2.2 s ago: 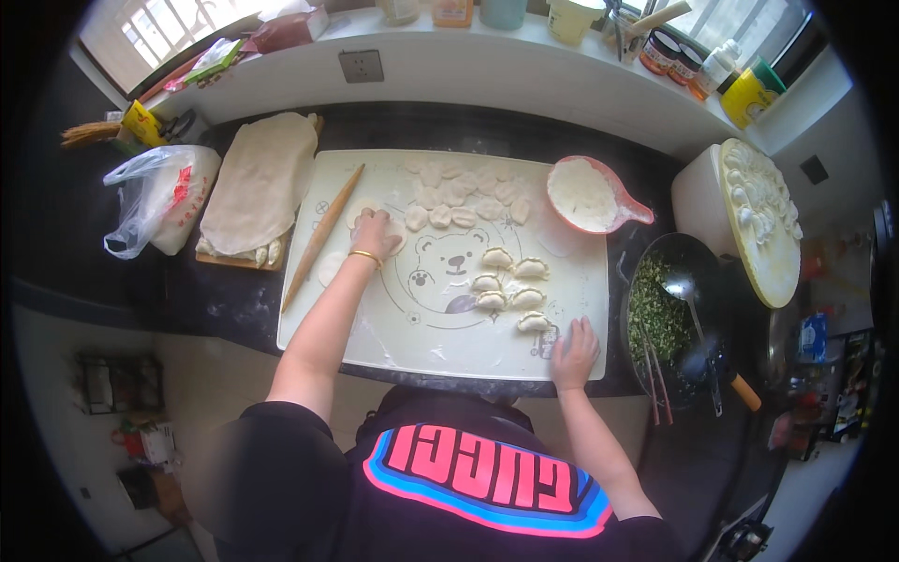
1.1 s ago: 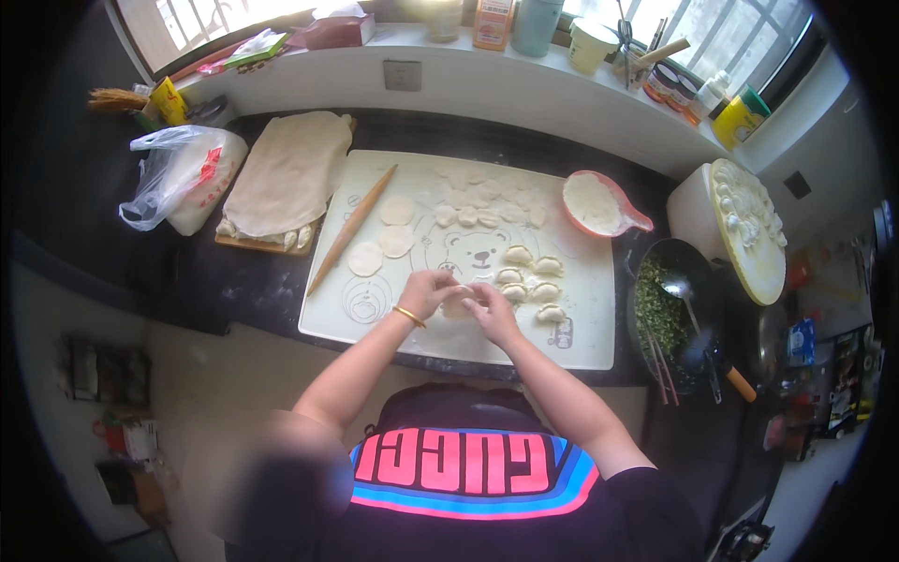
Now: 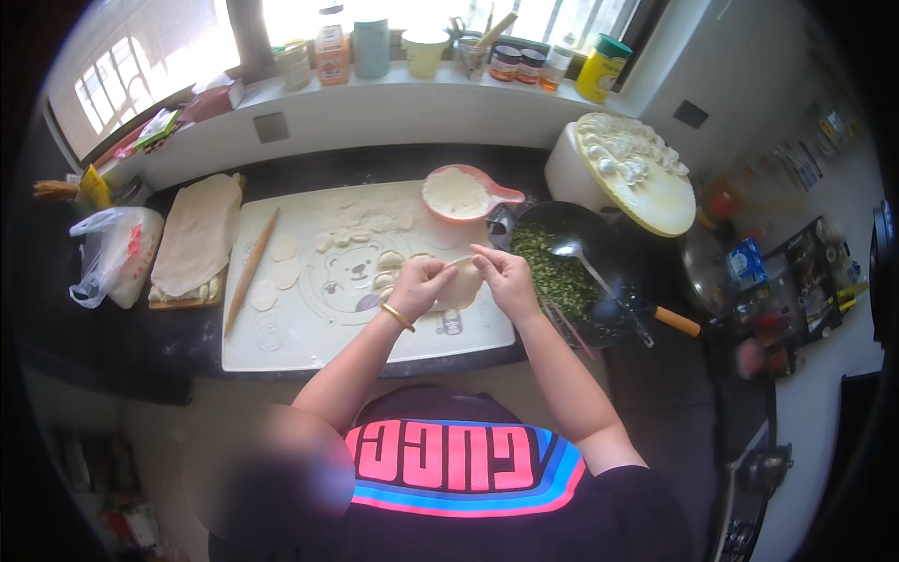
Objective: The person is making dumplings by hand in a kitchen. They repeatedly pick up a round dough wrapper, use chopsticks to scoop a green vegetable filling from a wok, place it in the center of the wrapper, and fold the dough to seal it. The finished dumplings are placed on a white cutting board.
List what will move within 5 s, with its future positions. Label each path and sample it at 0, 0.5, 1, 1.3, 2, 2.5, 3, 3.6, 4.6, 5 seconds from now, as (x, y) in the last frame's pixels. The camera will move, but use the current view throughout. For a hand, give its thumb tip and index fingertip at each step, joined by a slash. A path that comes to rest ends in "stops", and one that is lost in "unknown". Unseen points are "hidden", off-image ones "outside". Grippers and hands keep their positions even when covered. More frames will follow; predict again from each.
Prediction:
round dough wrapper: (458, 284) (544, 290) (558, 290) (555, 287) (505, 271) (496, 281) (492, 282) (490, 281) (530, 268) (531, 269)
pair of brown chopsticks: (566, 327) (566, 327) (566, 327) (566, 327) (556, 331) (606, 283) (603, 304) (571, 300) (605, 290) (615, 278)
left hand: (457, 272)/(459, 275) (540, 271)/(537, 277) (557, 280)/(553, 285) (557, 273)/(555, 277) (492, 247)/(517, 250) (477, 256)/(503, 258) (471, 259)/(498, 260) (491, 275)/(495, 268) (510, 236)/(538, 243) (507, 238)/(541, 249)
right hand: (472, 263)/(471, 258) (557, 269)/(551, 270) (567, 273)/(561, 268) (567, 269)/(562, 265) (559, 336)/(552, 325) (597, 282)/(595, 278) (595, 297)/(591, 297) (578, 291)/(571, 294) (603, 294)/(602, 289) (627, 281)/(620, 278)

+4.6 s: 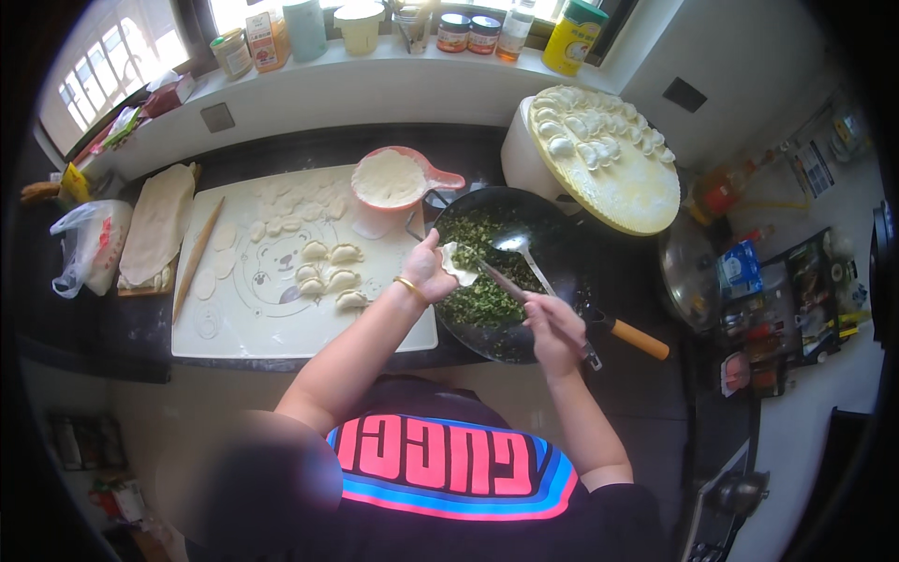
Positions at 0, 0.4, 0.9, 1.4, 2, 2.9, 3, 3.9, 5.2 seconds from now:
round dough wrapper: (458, 264) (459, 265) (434, 261) (417, 263) (446, 269) (449, 275) (449, 275) (438, 268) (466, 269)
pair of brown chopsticks: (530, 301) (544, 288) (539, 312) (518, 304) (529, 301) (534, 287) (533, 288) (488, 358) (484, 334)
left hand: (435, 227)/(471, 235) (433, 230)/(472, 242) (402, 228)/(441, 242) (383, 232)/(424, 242) (418, 232)/(457, 246) (423, 232)/(466, 250) (423, 232)/(466, 250) (411, 234)/(447, 244) (458, 274)/(477, 254)
right hand: (530, 304)/(531, 298) (563, 291)/(556, 287) (540, 297)/(534, 299) (539, 295)/(530, 297) (540, 310)/(540, 302) (567, 273)/(553, 278) (565, 274)/(552, 279) (489, 328)/(484, 327) (476, 285)/(480, 278)

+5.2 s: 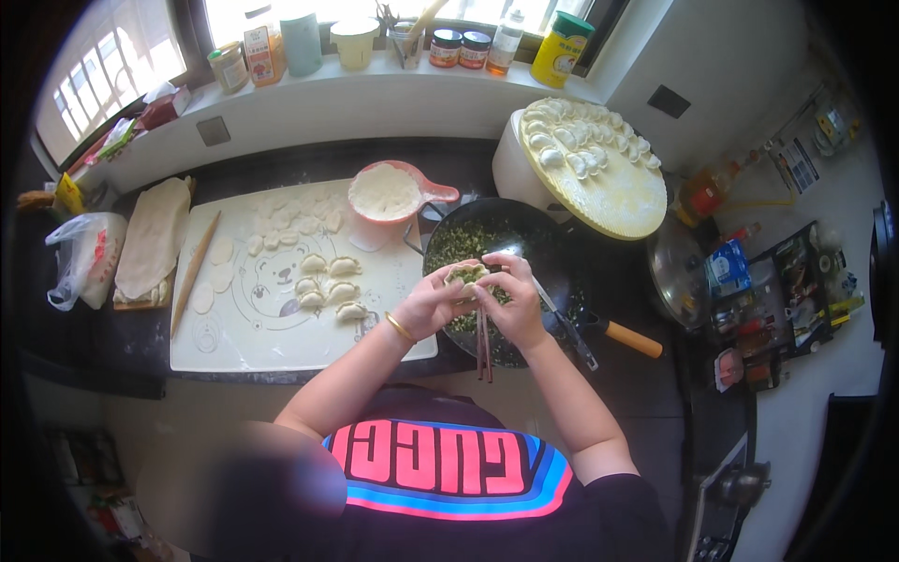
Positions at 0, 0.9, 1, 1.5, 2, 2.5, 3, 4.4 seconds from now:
left hand: (459, 281)/(476, 263) (476, 295)/(480, 263) (472, 292)/(476, 264) (461, 280)/(466, 263) (461, 282)/(467, 265) (462, 280)/(469, 267) (474, 294)/(473, 271) (478, 304)/(474, 261)
right hand: (476, 292)/(480, 285) (481, 276)/(483, 272) (483, 274)/(482, 269) (503, 275)/(496, 263) (483, 290)/(484, 278) (486, 286)/(488, 276) (488, 283)/(490, 279) (485, 288)/(483, 270)

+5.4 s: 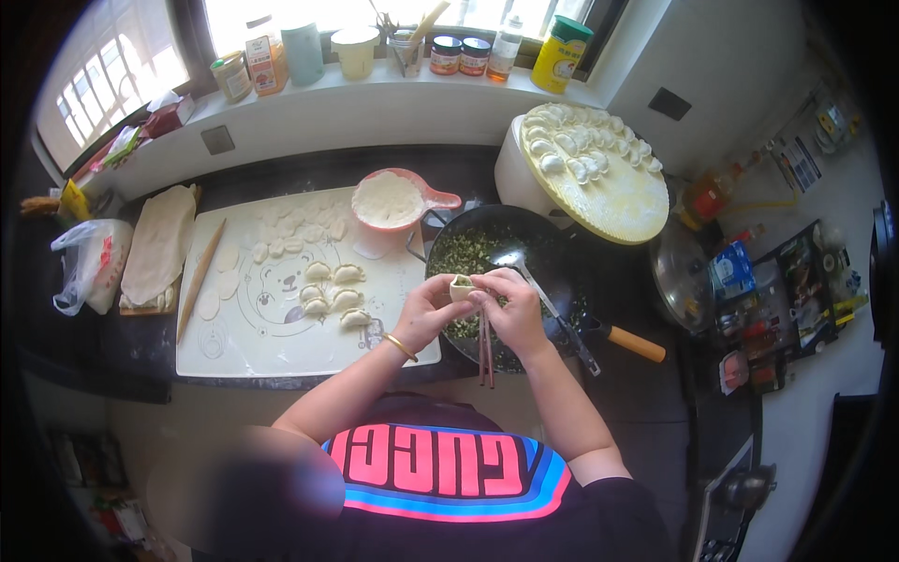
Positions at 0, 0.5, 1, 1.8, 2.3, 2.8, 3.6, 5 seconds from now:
left hand: (468, 307)/(468, 282) (472, 310)/(470, 275) (472, 312)/(471, 274) (470, 312)/(474, 269) (471, 315)/(478, 284) (474, 310)/(480, 276) (473, 310)/(472, 300) (469, 314)/(477, 270)
right hand: (478, 294)/(478, 284) (478, 287)/(478, 282) (480, 297)/(479, 280) (485, 304)/(486, 292) (480, 302)/(482, 290) (479, 296)/(480, 286) (468, 297)/(468, 289) (491, 314)/(492, 305)

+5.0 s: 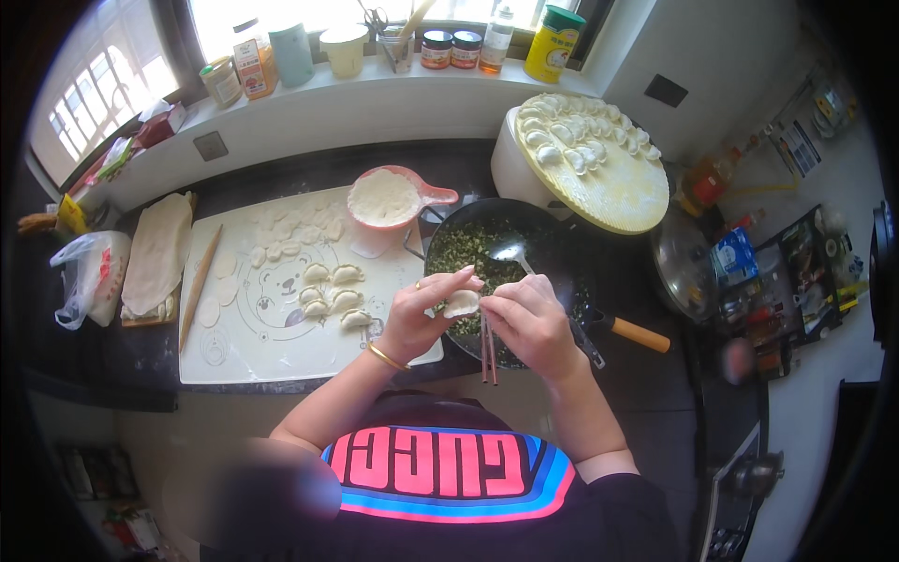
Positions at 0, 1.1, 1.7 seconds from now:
right hand: (491, 312)/(491, 303) (508, 300)/(514, 295) (481, 306)/(484, 290)

